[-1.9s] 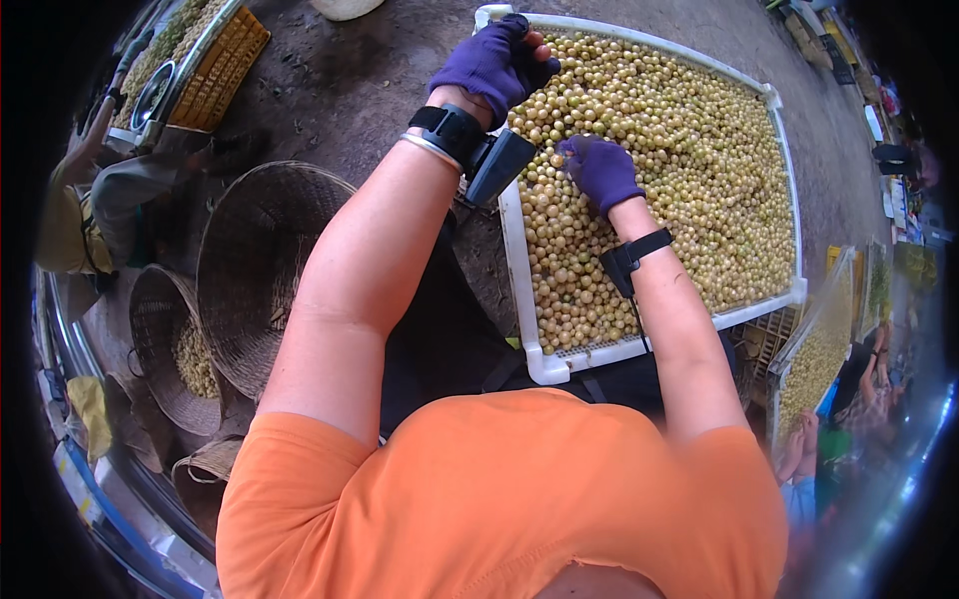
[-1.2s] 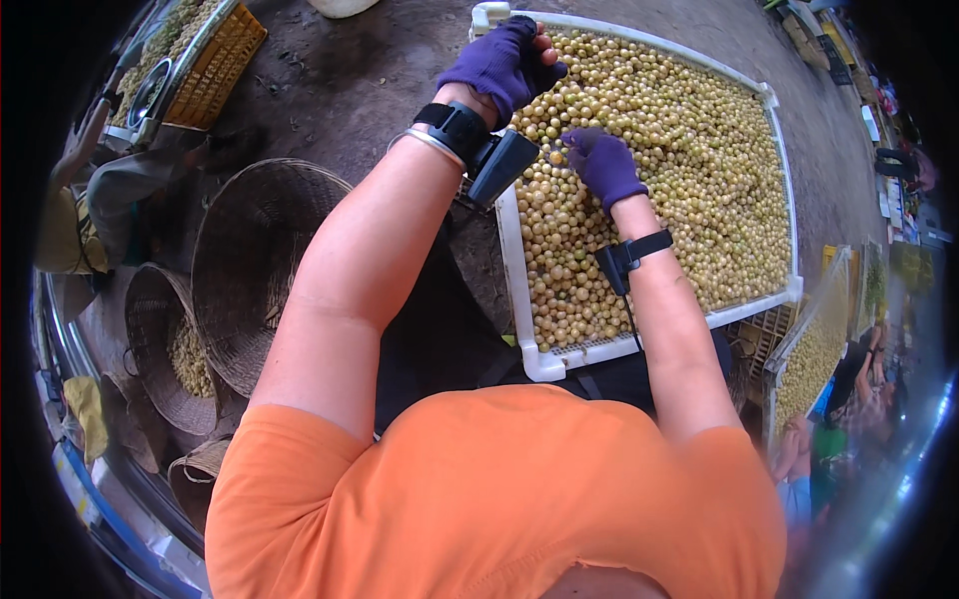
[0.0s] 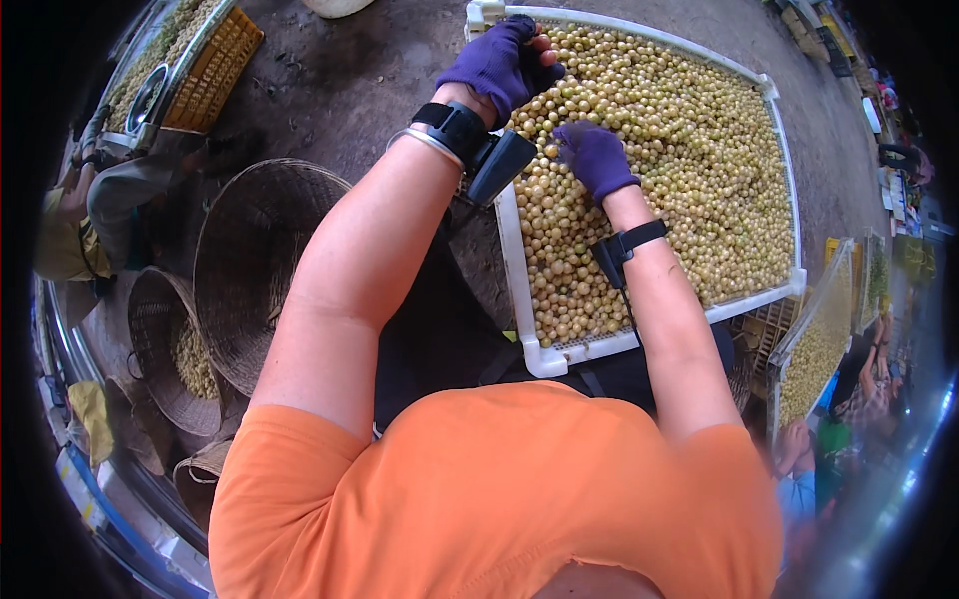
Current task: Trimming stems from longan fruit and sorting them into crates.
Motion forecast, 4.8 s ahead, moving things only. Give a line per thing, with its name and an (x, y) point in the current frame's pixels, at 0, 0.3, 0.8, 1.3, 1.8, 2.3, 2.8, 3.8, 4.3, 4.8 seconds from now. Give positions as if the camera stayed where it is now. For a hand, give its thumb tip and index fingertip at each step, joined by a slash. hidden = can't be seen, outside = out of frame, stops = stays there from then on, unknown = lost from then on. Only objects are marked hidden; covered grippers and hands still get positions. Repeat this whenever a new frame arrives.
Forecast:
handful of longan stems and scraps: (529, 55) (530, 54) (529, 57) (531, 58) (531, 57) (530, 57) (530, 60) (537, 64) (541, 66) (567, 109)
left hand: (524, 21)/(535, 30) (524, 19)/(535, 30) (525, 22)/(536, 32) (528, 25)/(538, 34) (528, 25)/(536, 32) (527, 26)/(535, 33) (528, 28)/(536, 33) (535, 31)/(542, 37) (540, 33)/(548, 42) (575, 74)/(579, 82)
right hand: (564, 140)/(561, 135) (593, 129)/(595, 121) (568, 139)/(574, 141) (559, 141)/(558, 143) (608, 168)/(587, 158) (564, 197)/(558, 171) (632, 154)/(616, 130) (620, 141)/(622, 129) (598, 145)/(599, 134) (618, 106)/(611, 102)

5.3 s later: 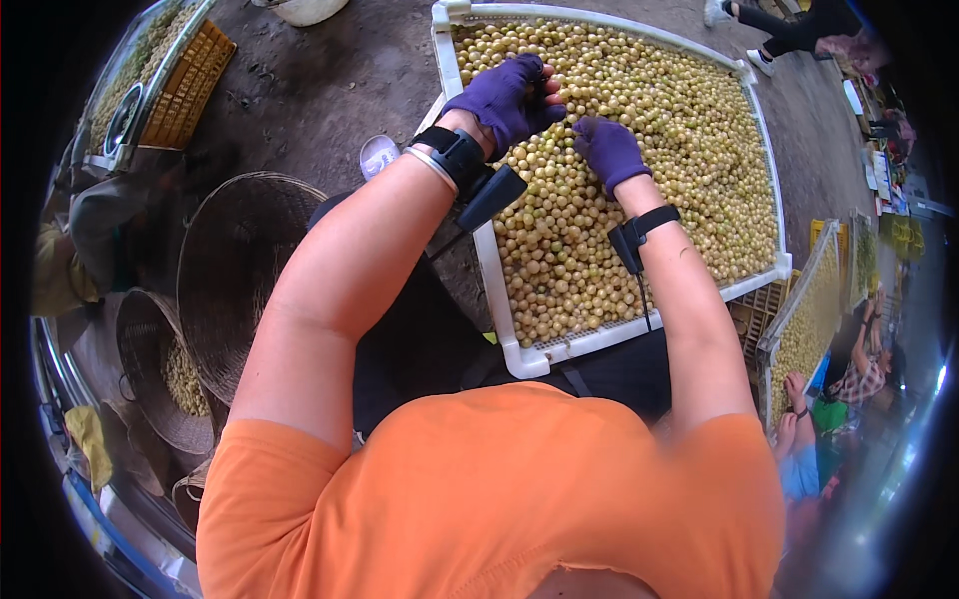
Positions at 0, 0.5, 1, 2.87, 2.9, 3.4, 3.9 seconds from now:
handful of longan stems and scraps: (535, 93) (534, 93) (545, 113) (529, 86) stops
left hand: (537, 60)/(547, 71) (539, 58)/(548, 69) (563, 95)/(563, 94) (530, 52)/(543, 61) stops
right hand: (577, 140)/(581, 128) (575, 140)/(577, 134) (575, 102)/(564, 95) (579, 124)/(575, 105) (571, 130)/(565, 109) (619, 129)/(610, 107) (583, 139)/(576, 109)

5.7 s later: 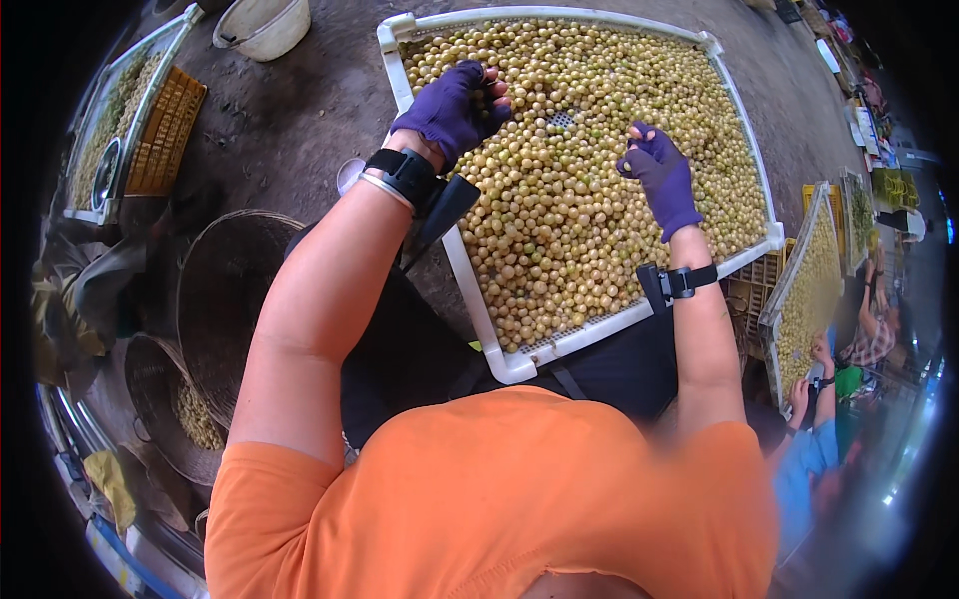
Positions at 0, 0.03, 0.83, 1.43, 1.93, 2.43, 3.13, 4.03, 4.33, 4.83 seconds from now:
handful of longan stems and scraps: (481, 99) (482, 98) hidden hidden hidden hidden (506, 120) (498, 114) (499, 112) (509, 127)
small tan longan fruit: (634, 133) (633, 135) (582, 128) (572, 135) (571, 139) hidden hidden hidden hidden hidden
left hand: (480, 66)/(491, 74) (481, 66)/(492, 75) (571, 143)/(565, 152) (570, 155)/(568, 153) (552, 160)/(558, 153) (555, 129)/(546, 142) (515, 94)/(523, 103) (509, 82)/(517, 96) (512, 83)/(518, 95) (526, 92)/(532, 106)
right hand: (632, 145)/(634, 122) (629, 148)/(632, 125) (579, 129)/(591, 104) (586, 139)/(584, 117) (573, 149)/(573, 130) (607, 144)/(607, 128) (620, 163)/(609, 151) (588, 126)/(584, 128) (580, 125)/(573, 130) (577, 109)/(576, 105)

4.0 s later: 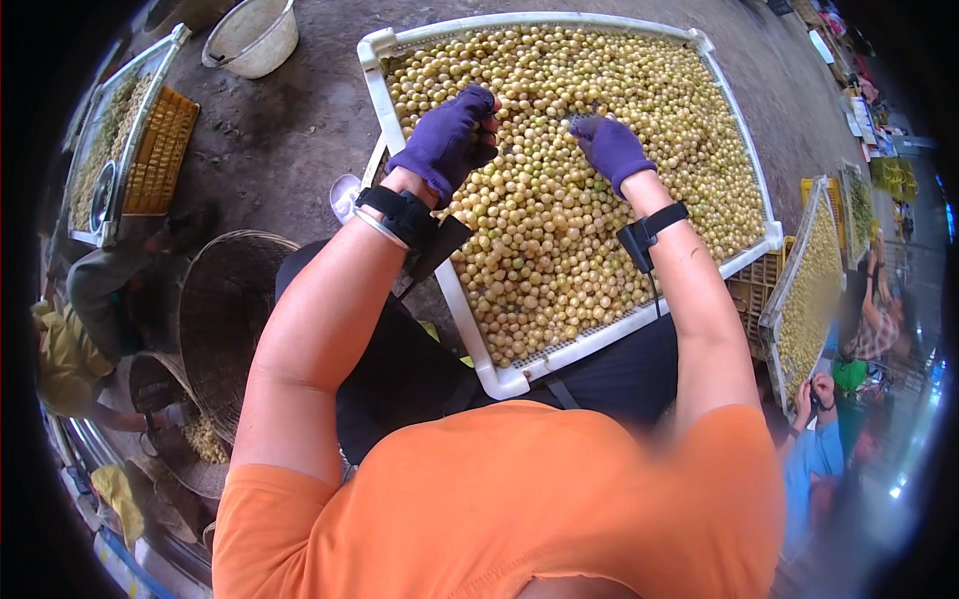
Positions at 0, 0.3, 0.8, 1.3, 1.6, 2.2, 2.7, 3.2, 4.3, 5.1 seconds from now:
handful of longan stems and scraps: (479, 129) (481, 127) (492, 142) (517, 162) hidden hidden hidden hidden (454, 120) (507, 154)
small tan longan fruit: hidden hidden (562, 111) (546, 127) (548, 133) hidden hidden hidden hidden hidden
left hand: (489, 95)/(498, 109) (492, 96)/(500, 108) (507, 105)/(514, 119) (542, 138)/(553, 142) (547, 135)/(542, 155) (535, 148)/(525, 164) (528, 125)/(520, 149) (521, 122)/(518, 142) (464, 84)/(472, 90) (509, 117)/(522, 132)
right hand: (577, 133)/(573, 135) (567, 133)/(561, 138) (562, 118)/(562, 113) (553, 134)/(541, 106) (556, 141)/(542, 113) (581, 183)/(559, 163) (612, 118)/(605, 104) (610, 122)/(613, 95) (590, 176)/(583, 163) (547, 125)/(536, 104)

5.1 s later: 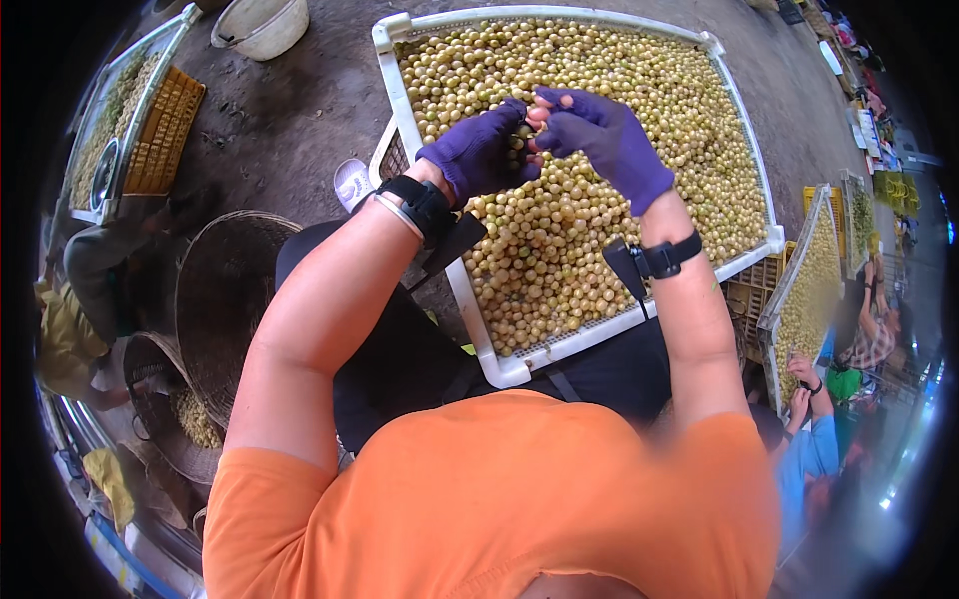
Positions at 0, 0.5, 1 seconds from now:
handful of longan stems and scraps: (518, 142) (484, 112) (447, 80)
left hand: (523, 106)/(534, 121) (485, 74)/(500, 87) (436, 44)/(457, 50)
right hand: (561, 116)/(550, 95) (558, 127)/(531, 122) (539, 114)/(527, 93)

